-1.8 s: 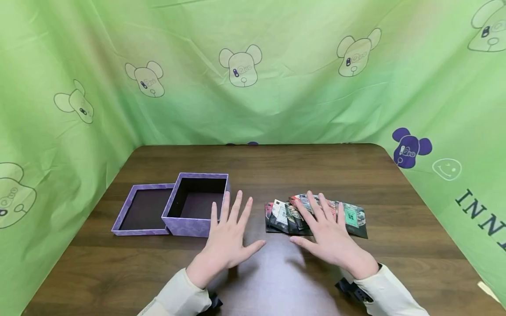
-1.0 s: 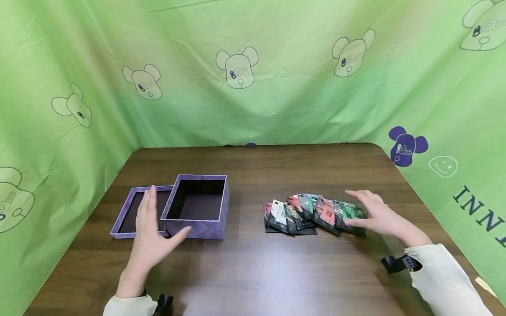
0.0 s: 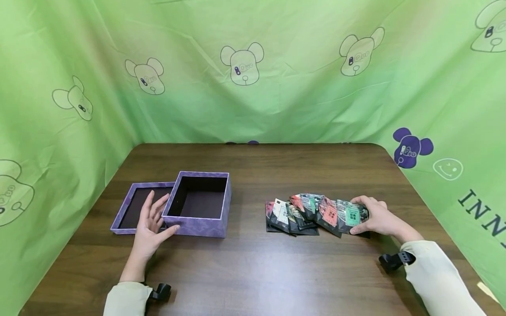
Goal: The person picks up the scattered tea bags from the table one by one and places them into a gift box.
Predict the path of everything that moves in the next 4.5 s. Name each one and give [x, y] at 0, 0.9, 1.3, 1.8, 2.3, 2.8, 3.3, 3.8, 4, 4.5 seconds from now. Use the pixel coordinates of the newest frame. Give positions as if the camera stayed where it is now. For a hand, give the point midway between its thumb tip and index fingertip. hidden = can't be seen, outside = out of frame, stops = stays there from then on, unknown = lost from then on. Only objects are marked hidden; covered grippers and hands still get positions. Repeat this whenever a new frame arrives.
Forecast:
tea packet with green label: [353, 218] [355, 220] [355, 212] [339, 197] [313, 182] [282, 175] [250, 173] [219, 178] [210, 180] [196, 191]
right hand: [364, 218] [373, 212] [373, 204] [359, 188] [334, 174] [302, 167] [269, 165] [239, 169] [229, 170] [216, 180]

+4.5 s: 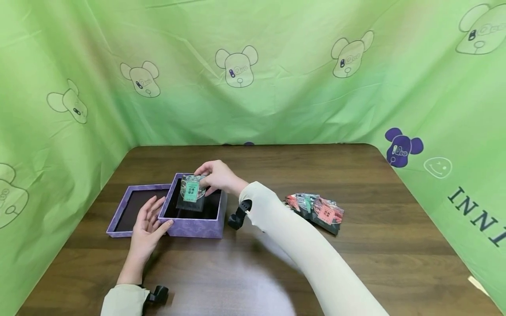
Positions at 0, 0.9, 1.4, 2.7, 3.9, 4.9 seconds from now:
tea packet with green label: [192, 192] [199, 204] [204, 207] stops
right hand: [212, 181] [211, 189] [210, 188] [289, 182] [342, 203] [348, 210]

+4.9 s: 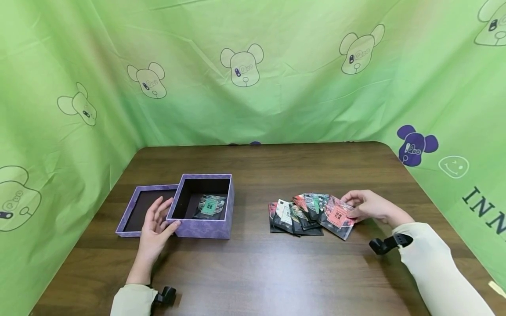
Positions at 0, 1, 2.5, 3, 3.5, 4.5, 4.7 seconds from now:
tea packet with pink label: [338, 217] [336, 204] [275, 177] [250, 181] [227, 183] [200, 203] [202, 204]
right hand: [357, 211] [357, 198] [297, 168] [270, 172] [248, 174] [219, 190] [220, 191]

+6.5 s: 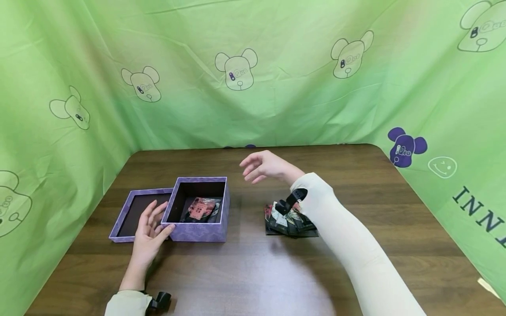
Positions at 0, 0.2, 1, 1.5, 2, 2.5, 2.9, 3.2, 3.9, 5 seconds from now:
tea packet with teal label: [329, 212] [329, 212] [329, 212] [328, 214] [329, 214] [333, 213] [339, 214] [341, 212] [330, 200] [273, 178]
right hand: [257, 173] [271, 173] [323, 188] [341, 201] [340, 210] [345, 209] [351, 208] [353, 204] [343, 190] [286, 168]

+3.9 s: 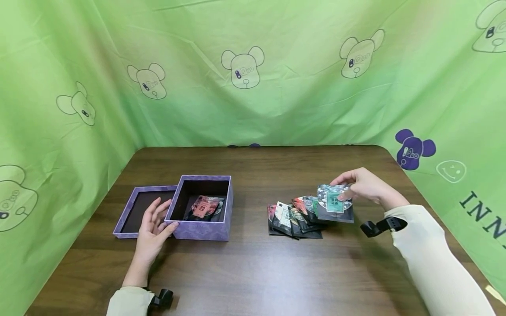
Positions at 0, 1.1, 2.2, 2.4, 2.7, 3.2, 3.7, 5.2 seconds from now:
tea packet with teal label: [335, 203] [278, 179] [213, 185] [206, 191] [200, 200] [203, 210] stops
right hand: [348, 192] [291, 169] [229, 176] [222, 181] [217, 189] [220, 187] [220, 186] [312, 184]

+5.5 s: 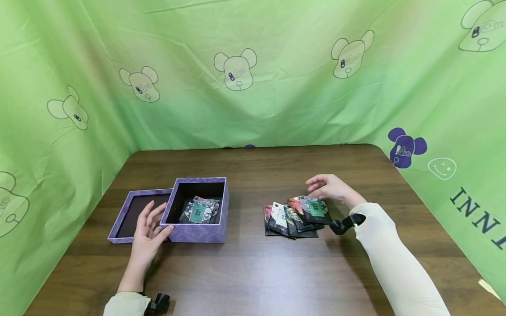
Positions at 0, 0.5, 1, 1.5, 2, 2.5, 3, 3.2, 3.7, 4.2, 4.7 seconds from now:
silvery tea packet with green label: [315, 210] [316, 209] [317, 210] [320, 211] [317, 207] [311, 197] [295, 187] [283, 183] [256, 178] [225, 180] [201, 198]
right hand: [321, 190] [327, 200] [329, 204] [335, 202] [335, 198] [328, 186] [311, 176] [302, 172] [275, 166] [245, 169] [221, 185]

